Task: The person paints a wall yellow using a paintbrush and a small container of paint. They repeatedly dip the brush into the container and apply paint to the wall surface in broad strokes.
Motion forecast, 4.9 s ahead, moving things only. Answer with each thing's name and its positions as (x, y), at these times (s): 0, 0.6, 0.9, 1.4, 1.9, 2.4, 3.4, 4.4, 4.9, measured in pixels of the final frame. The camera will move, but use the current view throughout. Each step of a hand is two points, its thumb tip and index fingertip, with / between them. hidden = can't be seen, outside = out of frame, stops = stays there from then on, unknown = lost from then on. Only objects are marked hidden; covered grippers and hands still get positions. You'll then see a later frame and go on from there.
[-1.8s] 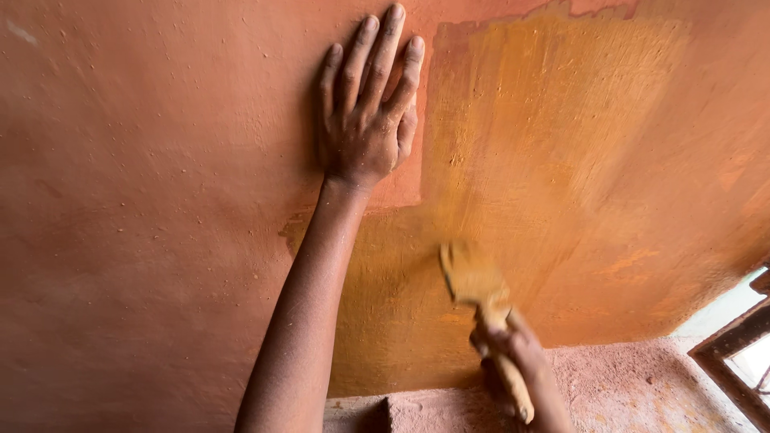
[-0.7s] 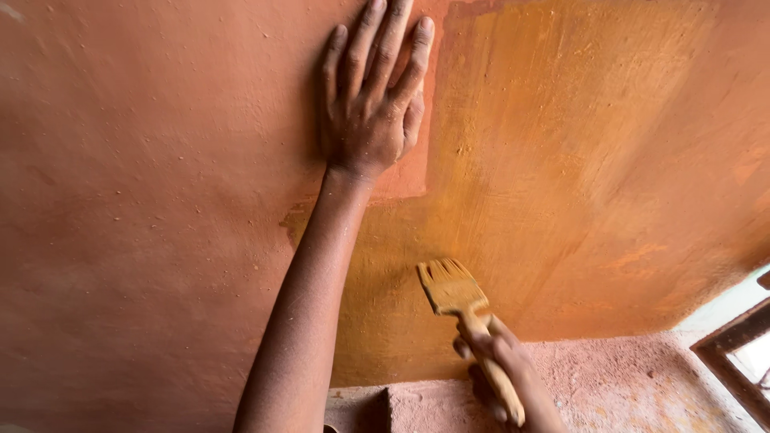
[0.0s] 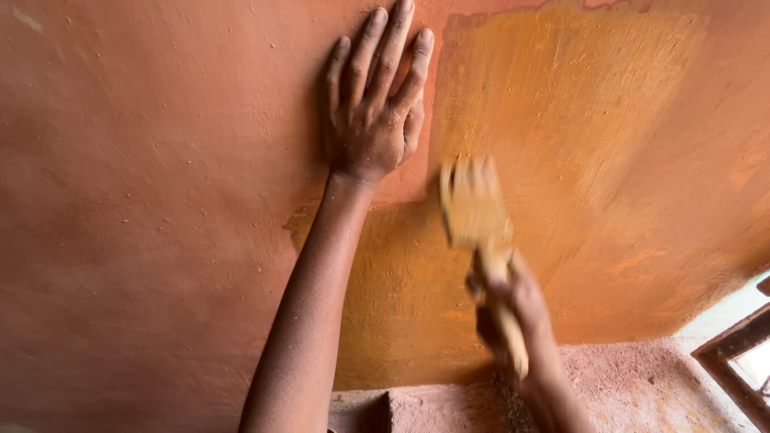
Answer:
wooden-handled paintbrush: (488, 250) (570, 154) (543, 219) (534, 205) (499, 270) (534, 181) (506, 226) (515, 194) (474, 345)
left hand: (411, 83)/(425, 30) (414, 83)/(426, 31) (416, 84)/(423, 36) (413, 80)/(422, 29) (413, 83)/(421, 38) (404, 87)/(418, 37) (406, 136)/(409, 84) (411, 140)/(413, 89) (410, 137)/(414, 88)
right hand: (492, 275)/(477, 255) (592, 189)/(561, 169) (541, 233)/(525, 222) (549, 226)/(524, 217) (503, 293)/(492, 274) (540, 208)/(514, 185) (514, 255)/(494, 228) (526, 238)/(507, 203) (476, 351)/(466, 333)

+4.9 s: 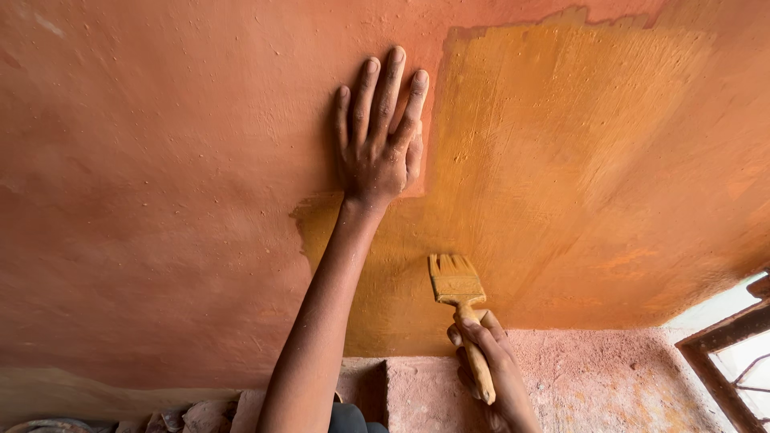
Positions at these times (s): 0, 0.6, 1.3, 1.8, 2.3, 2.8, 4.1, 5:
wooden-handled paintbrush: (464, 313) (490, 164) (530, 163) (460, 307) (546, 131) (475, 301) (643, 146) (528, 136)
left hand: (416, 117)/(421, 70) (415, 123)/(420, 75) (413, 119)/(417, 71) (412, 120)/(417, 73) (413, 117)/(414, 70) (427, 108)/(418, 64) (419, 101)/(412, 69) (409, 99)/(416, 69)
right hand: (465, 317)/(459, 302) (492, 194)/(482, 173) (531, 203)/(511, 179) (463, 313)/(453, 308) (551, 160)/(531, 148) (479, 309)/(470, 299) (654, 173)/(623, 154) (534, 165)/(519, 152)

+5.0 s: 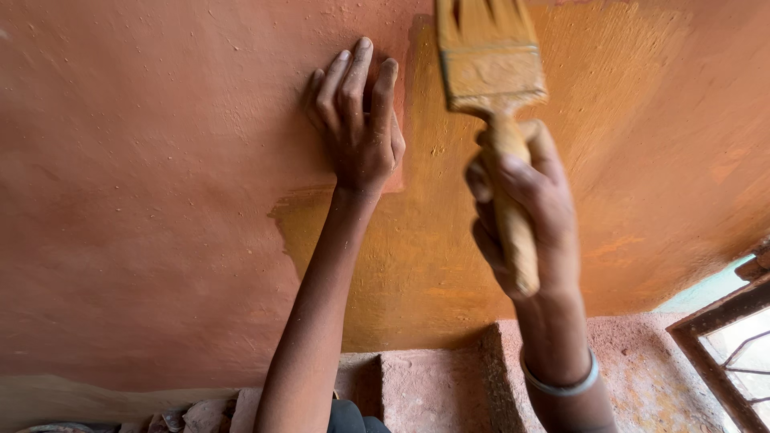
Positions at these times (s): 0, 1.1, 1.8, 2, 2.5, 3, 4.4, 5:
wooden-handled paintbrush: (502, 125) (483, 228) (547, 123) (500, 230) (586, 145) (489, 285) (489, 145) (486, 266)
left hand: (384, 90)/(389, 59) (392, 93)/(392, 60) (395, 73)/(397, 35) (394, 57)/(395, 13) (392, 52)/(391, 8) (391, 57)/(392, 15) (392, 86)/(399, 37) (401, 175)/(401, 140)
right hand: (508, 155)/(494, 142) (478, 260)/(479, 231) (550, 159)/(540, 137) (504, 259)/(497, 225) (583, 182)/(566, 154) (499, 256)/(488, 238) (492, 177)/(484, 159) (483, 283)/(480, 264)

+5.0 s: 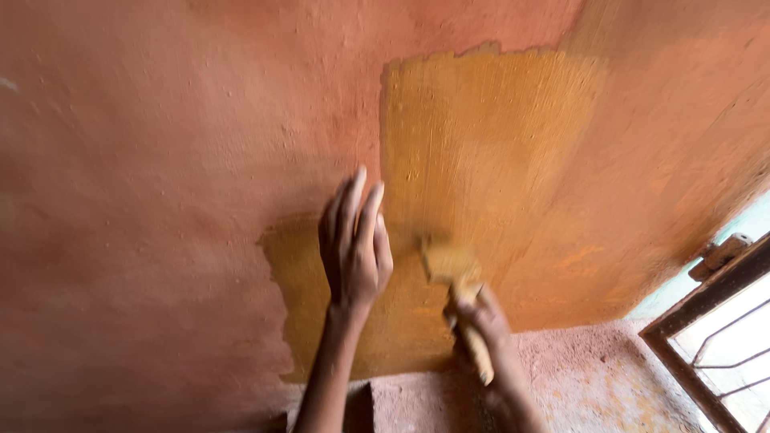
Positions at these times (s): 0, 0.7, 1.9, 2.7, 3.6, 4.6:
wooden-handled paintbrush: (462, 293) (462, 336) (486, 282) (444, 264) (429, 280) (440, 338)
left hand: (377, 215)/(375, 184) (397, 281)/(403, 259) (430, 285)/(435, 263) (388, 272)/(392, 250) (373, 270)/(378, 247) (391, 262)/(398, 239)
right hand: (461, 310)/(457, 292) (459, 341)/(455, 333) (490, 302)/(480, 290) (447, 287)/(439, 273) (424, 302)/(422, 290) (438, 358)/(433, 348)

